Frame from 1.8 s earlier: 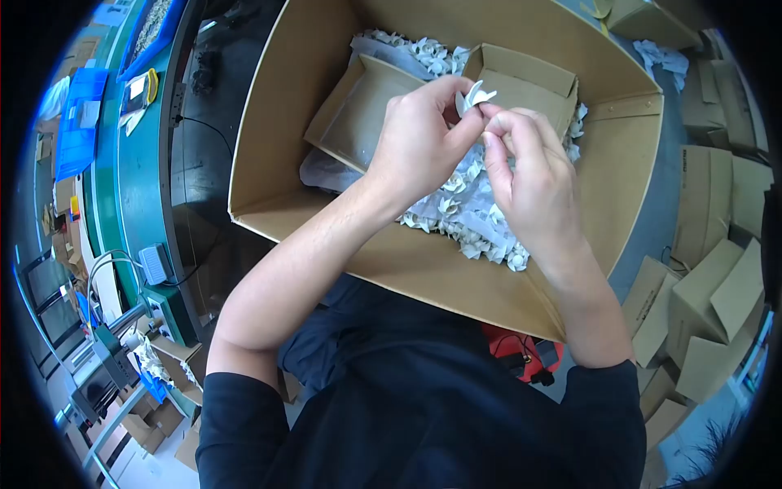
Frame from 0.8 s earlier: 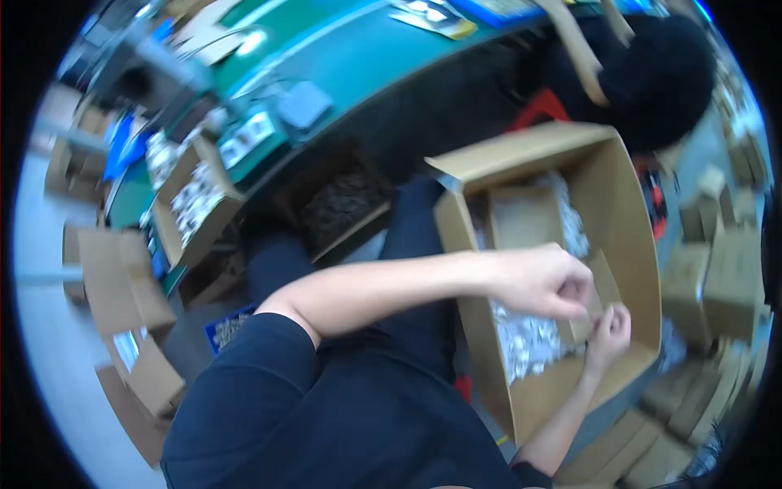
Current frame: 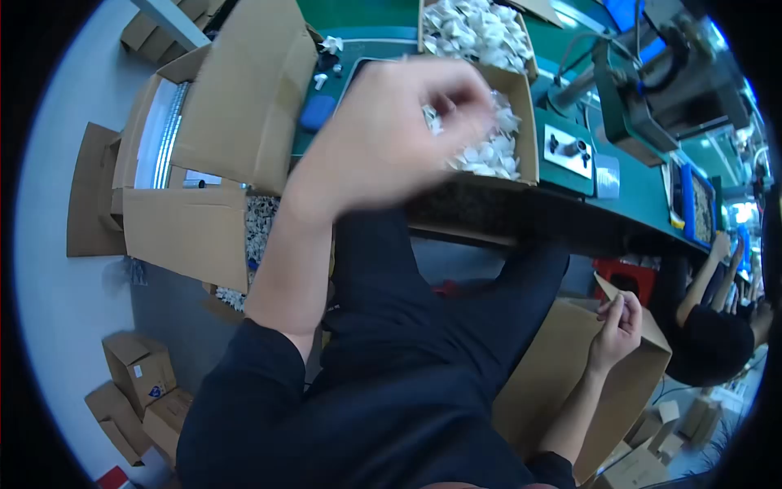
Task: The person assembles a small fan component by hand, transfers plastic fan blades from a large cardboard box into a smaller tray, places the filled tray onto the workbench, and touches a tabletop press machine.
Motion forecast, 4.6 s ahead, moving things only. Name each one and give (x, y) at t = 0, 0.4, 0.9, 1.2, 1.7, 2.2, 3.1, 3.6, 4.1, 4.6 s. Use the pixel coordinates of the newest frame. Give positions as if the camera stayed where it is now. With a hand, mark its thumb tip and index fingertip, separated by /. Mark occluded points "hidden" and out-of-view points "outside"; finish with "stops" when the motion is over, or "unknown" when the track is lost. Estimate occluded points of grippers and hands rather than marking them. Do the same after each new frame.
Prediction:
white plastic fan blade: (331, 45) (344, 43) (350, 42) (352, 41) (510, 63) (645, 287) (638, 283) (633, 280) (622, 279) (605, 264)
left hand: (489, 121)/(484, 115) (344, 38)/(339, 36) (338, 31)/(335, 31) (345, 39)/(338, 30) (520, 82)/(510, 51) (624, 293)/(642, 272) (622, 287)/(640, 275) (620, 286)/(635, 274) (614, 288)/(629, 272) (596, 262)/(606, 241)
right hand: (618, 299)/(620, 290) (607, 273)/(608, 268) (618, 276)/(619, 274) (608, 272)/(609, 271) (607, 268)/(606, 263) (633, 297)/(635, 287) (629, 287)/(637, 277) (624, 286)/(632, 280) (622, 287)/(626, 280) (621, 267)/(604, 240)

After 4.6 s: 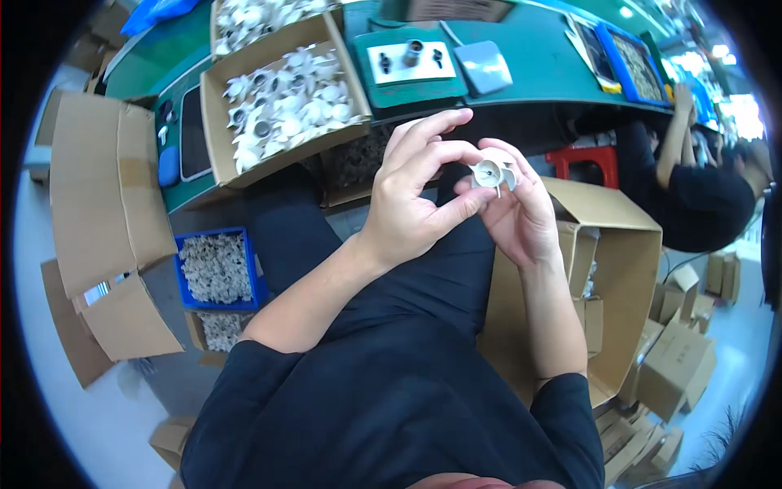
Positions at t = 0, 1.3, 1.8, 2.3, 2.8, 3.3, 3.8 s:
white plastic fan blade: (491, 174) (459, 52) (419, 54) hidden hidden hidden hidden
shallow open cardboard tray: (582, 259) (582, 259) (582, 259) (582, 259) (582, 259) (582, 259) (570, 269)
small cardboard box with flaps: (590, 326) (590, 326) (590, 326) (590, 326) (590, 326) (593, 332) (588, 355)
left hand: (474, 176)/(470, 146) (353, 213)/(353, 212) (357, 214)/(357, 214) (358, 220)/(357, 218) (359, 216)/(361, 219) (534, 182)/(530, 182) (597, 252)/(595, 242)
right hand: (516, 169)/(481, 143) (480, 30)/(478, 28) (413, 61)/(411, 34) (309, 92)/(299, 64) (630, 241)/(635, 232) (568, 345)/(580, 336) (577, 370)/(580, 374)

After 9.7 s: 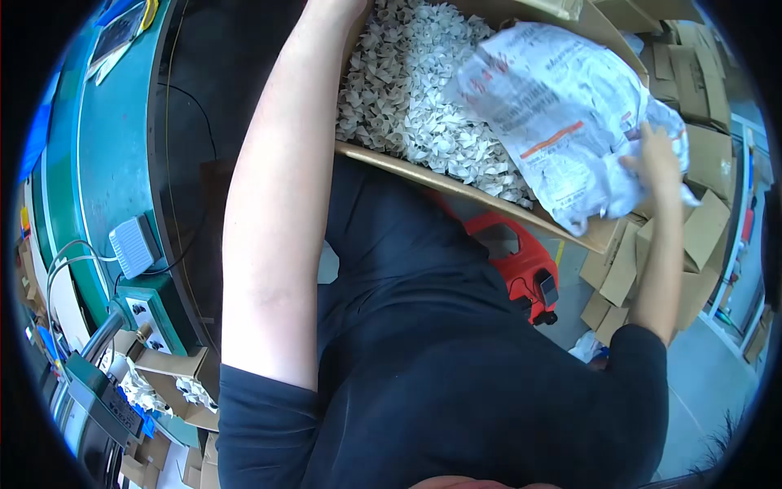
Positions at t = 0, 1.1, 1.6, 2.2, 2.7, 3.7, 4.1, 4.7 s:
white printed paper sheet: hidden (421, 136) (284, 163) (279, 199) (258, 251) (442, 15) (589, 66) (589, 66)

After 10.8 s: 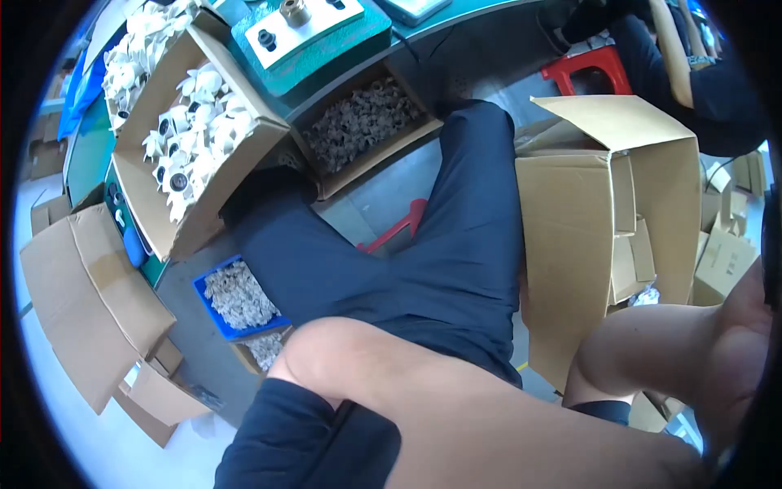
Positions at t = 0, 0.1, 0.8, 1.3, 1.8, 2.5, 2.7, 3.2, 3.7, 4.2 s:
left hand: outside outside (595, 453)/(587, 453) unknown
right hand: (746, 276)/(756, 189) (739, 265)/(747, 185) outside unknown

